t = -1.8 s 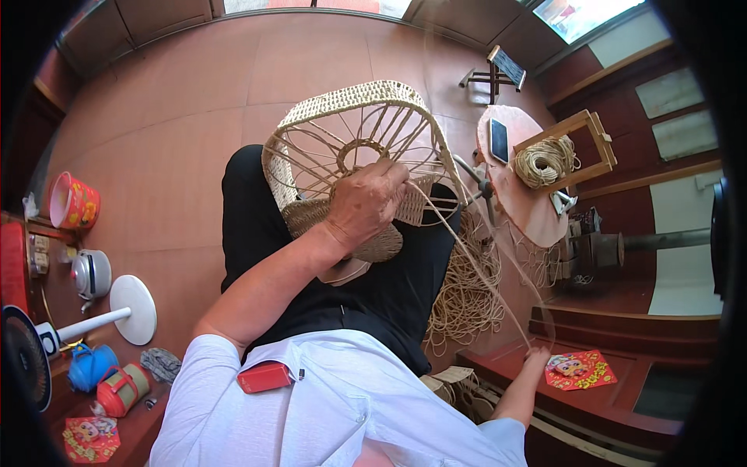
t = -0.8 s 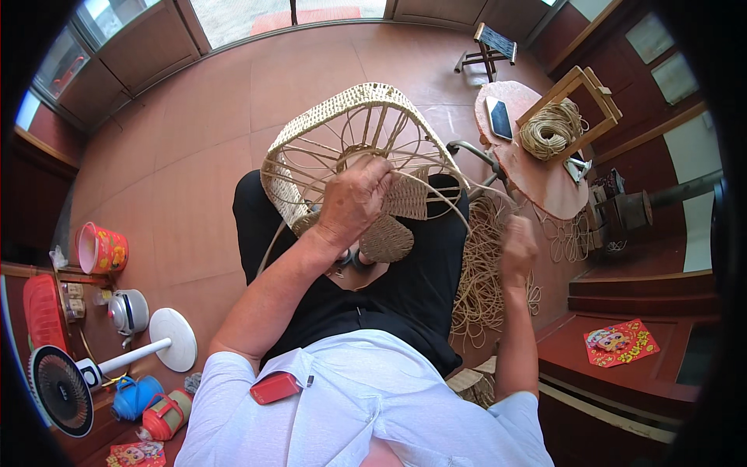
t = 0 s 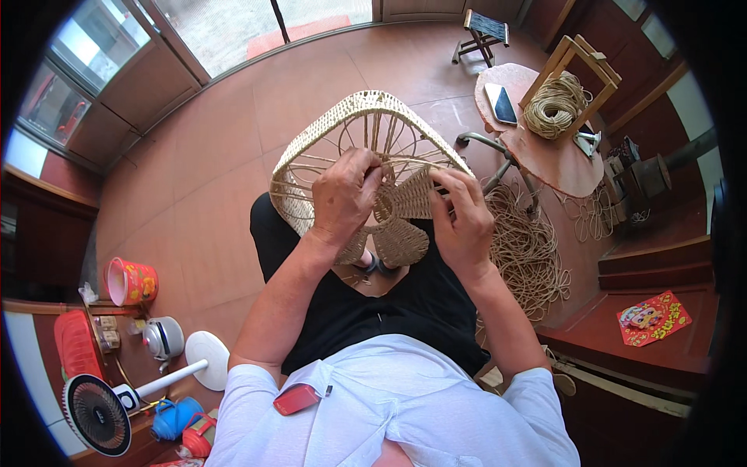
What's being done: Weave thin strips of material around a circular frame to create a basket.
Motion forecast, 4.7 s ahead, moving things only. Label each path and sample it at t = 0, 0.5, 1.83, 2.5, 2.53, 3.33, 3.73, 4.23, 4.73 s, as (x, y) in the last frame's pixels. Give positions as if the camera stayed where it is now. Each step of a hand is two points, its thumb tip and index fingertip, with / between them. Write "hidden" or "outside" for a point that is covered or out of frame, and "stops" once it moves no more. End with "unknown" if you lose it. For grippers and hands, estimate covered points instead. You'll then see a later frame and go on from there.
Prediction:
long tan weaving cord: (414, 163) (442, 177) (313, 155) (357, 129) (355, 129) (291, 223) (390, 199) (231, 234) (310, 208)
left hand: (382, 167)/(375, 167) (387, 161)/(390, 153) (275, 153)/(283, 145) (346, 162)/(332, 157) (342, 163)/(329, 158) (174, 262)/(167, 263) (323, 190)/(321, 183) (124, 295)/(120, 304) (276, 224)/(269, 211)
right hand: (438, 192)/(437, 172) (385, 205)/(394, 166) (375, 210)/(363, 177) (364, 209)/(358, 173) (364, 208)/(357, 174) (360, 198)/(351, 184) (358, 200)/(348, 184) (360, 201)/(354, 184) (371, 195)/(370, 171)

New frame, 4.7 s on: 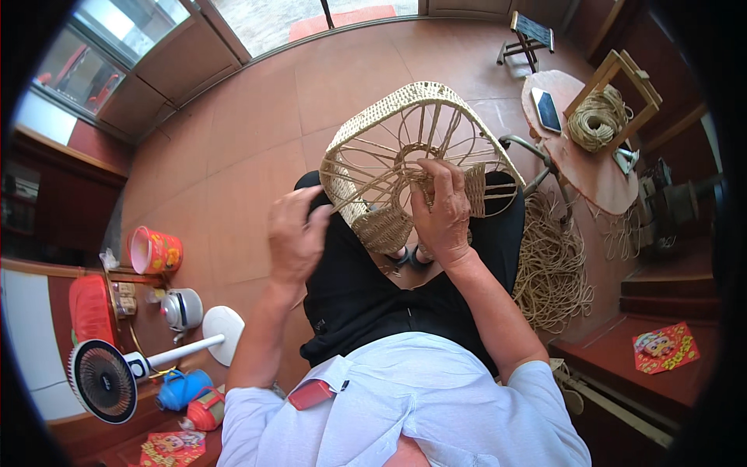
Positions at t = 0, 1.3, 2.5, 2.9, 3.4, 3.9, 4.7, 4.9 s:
woven basket frame with spokes: (418, 175) (420, 175) (433, 178) (419, 173) (422, 176) (416, 172) stops
long tan weaving cord: (356, 194) (387, 156) (287, 219) (331, 235) (357, 229) (367, 233) (292, 224) (301, 205)
left hand: (319, 207)/(313, 193) (390, 154)/(382, 144) (173, 247)/(184, 247) (204, 278)/(200, 280) (288, 183)/(290, 185) (348, 268)/(353, 256) (417, 176)/(418, 171) (412, 171)/(415, 163)
right hand: (418, 187)/(421, 163) (405, 176)/(406, 163) (404, 176)/(408, 174) (406, 170)/(411, 167) (419, 174)/(423, 172) (420, 159)/(424, 155) (428, 149)/(430, 125) (432, 159)/(439, 134)

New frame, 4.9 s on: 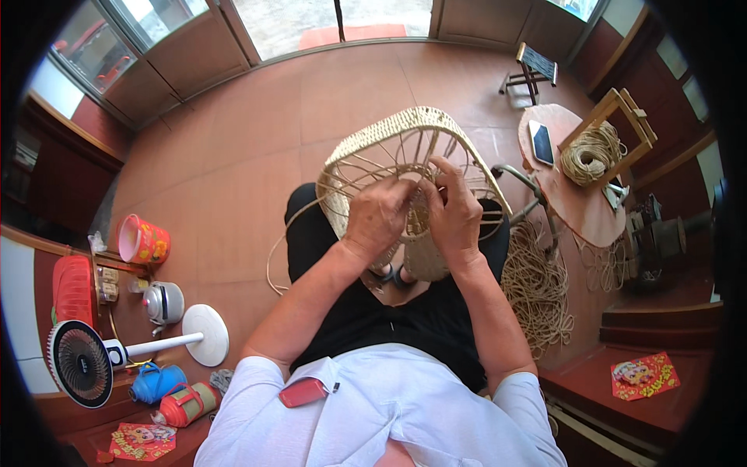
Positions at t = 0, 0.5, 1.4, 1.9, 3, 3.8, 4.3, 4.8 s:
long tan weaving cord: (298, 214) (471, 198) (460, 201) (553, 284) (556, 275) (461, 189) (464, 200) (530, 277)
left hand: (407, 194)/(411, 187) (437, 198)/(433, 193) (448, 211)/(446, 200) (438, 211)/(445, 201) (442, 192)/(441, 184) (442, 212)/(438, 196) (451, 209)/(446, 191) (451, 207)/(445, 199)
right hand: (428, 184)/(438, 161) (522, 205)/(532, 199) (466, 218)/(483, 199) (641, 350)/(638, 351) (596, 348)/(593, 352) (453, 201)/(473, 165) (478, 205)/(494, 181) (605, 361)/(600, 360)

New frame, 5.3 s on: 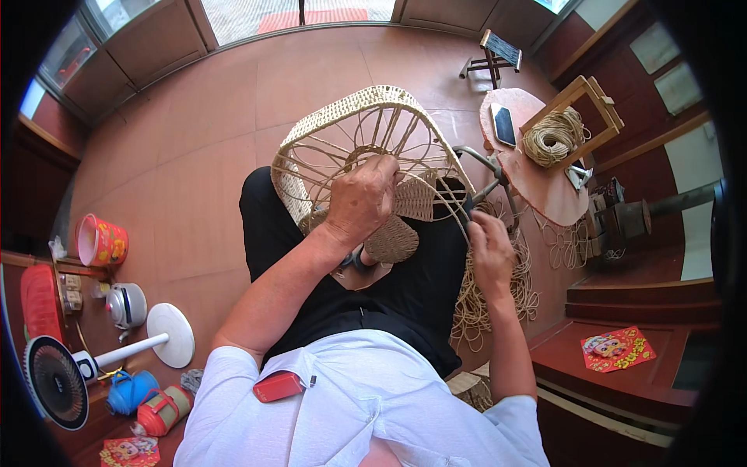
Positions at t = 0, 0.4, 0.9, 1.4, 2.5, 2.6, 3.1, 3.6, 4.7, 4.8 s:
long tan weaving cord: (444, 198) (457, 201) (437, 178) (439, 175) (358, 121) (373, 114) (336, 146) (215, 209) (264, 259) (278, 236)
left hand: (398, 176)/(391, 175) (398, 171)/(393, 168) (396, 160)/(401, 152) (392, 162)/(399, 147) (342, 103)/(345, 100) (357, 113)/(353, 111) (321, 149)/(316, 145) (89, 251)/(100, 251) (134, 240)/(131, 237) (182, 230)/(189, 227)
right hand: (477, 224)/(478, 217) (507, 238)/(506, 241) (464, 242)/(465, 222) (387, 197)/(394, 170) (360, 201)/(362, 161) (360, 200)/(362, 159) (360, 195)/(361, 163) (347, 178)/(351, 171) (361, 164)/(366, 161) (361, 166)/(365, 163)

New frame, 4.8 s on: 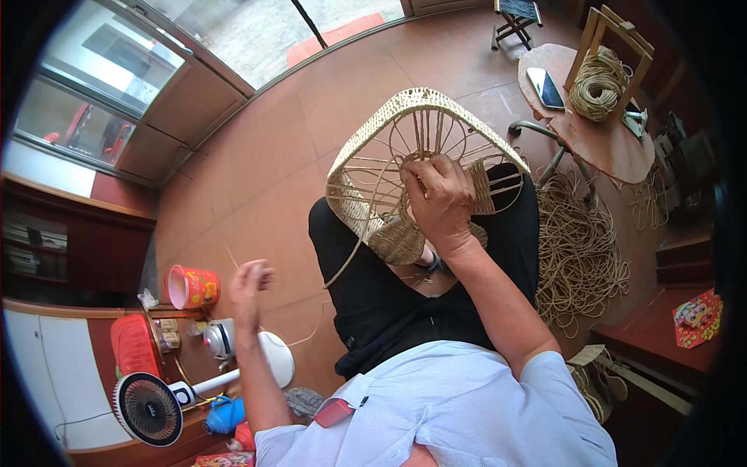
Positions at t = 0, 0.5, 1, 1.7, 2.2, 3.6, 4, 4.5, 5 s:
long tan weaving cord: (348, 259) (312, 271) (312, 249) (337, 242) (334, 254) (325, 261) (321, 252) (325, 238) (347, 255)
left hand: (260, 270)/(267, 267) (388, 173)/(379, 139) (395, 186)/(377, 143) (300, 286)/(284, 262) (253, 331)/(249, 318) (415, 193)/(416, 170) (416, 183)/(417, 168) (445, 169)/(438, 170) (446, 182)/(444, 173)
right hand: (407, 175)/(409, 172) (405, 183)/(406, 173) (410, 184)/(404, 173) (395, 190)/(394, 184) (407, 166)/(415, 165) (418, 150)/(418, 133) (440, 166)/(445, 147) (546, 157)/(558, 143) (487, 195)/(484, 178)

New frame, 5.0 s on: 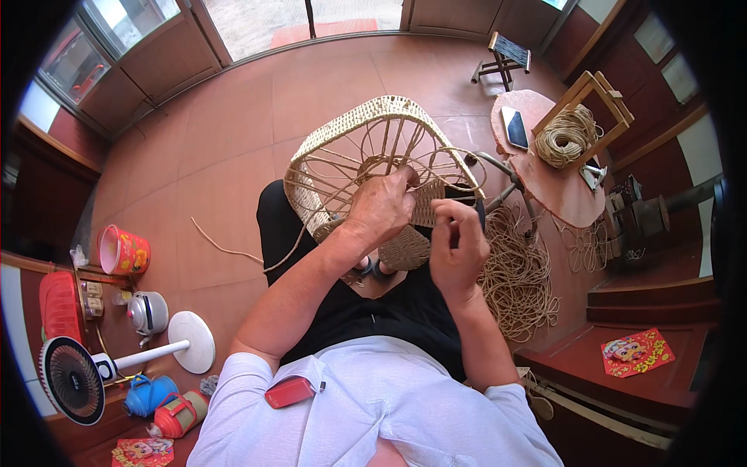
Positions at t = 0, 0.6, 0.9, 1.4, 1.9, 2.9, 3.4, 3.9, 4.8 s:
long tan weaving cord: (298, 239) (294, 241) (489, 213) (522, 259) (447, 199) (433, 176) (433, 179) (527, 255) (455, 224)
left hand: (409, 189)/(407, 181) (416, 194)/(411, 178) (421, 191)/(421, 179) (411, 189)/(413, 185) (415, 185)/(413, 182) (417, 188)/(414, 180) (420, 190)/(413, 176) (439, 189)/(434, 176) (409, 169)/(405, 166)
right hand: (447, 209)/(449, 193) (440, 192)/(458, 167) (565, 245)/(570, 232) (601, 347)/(597, 347) (472, 208)/(477, 197) (446, 211)/(449, 186) (433, 187)/(453, 158) (605, 319)/(604, 322) (535, 276)/(536, 267)

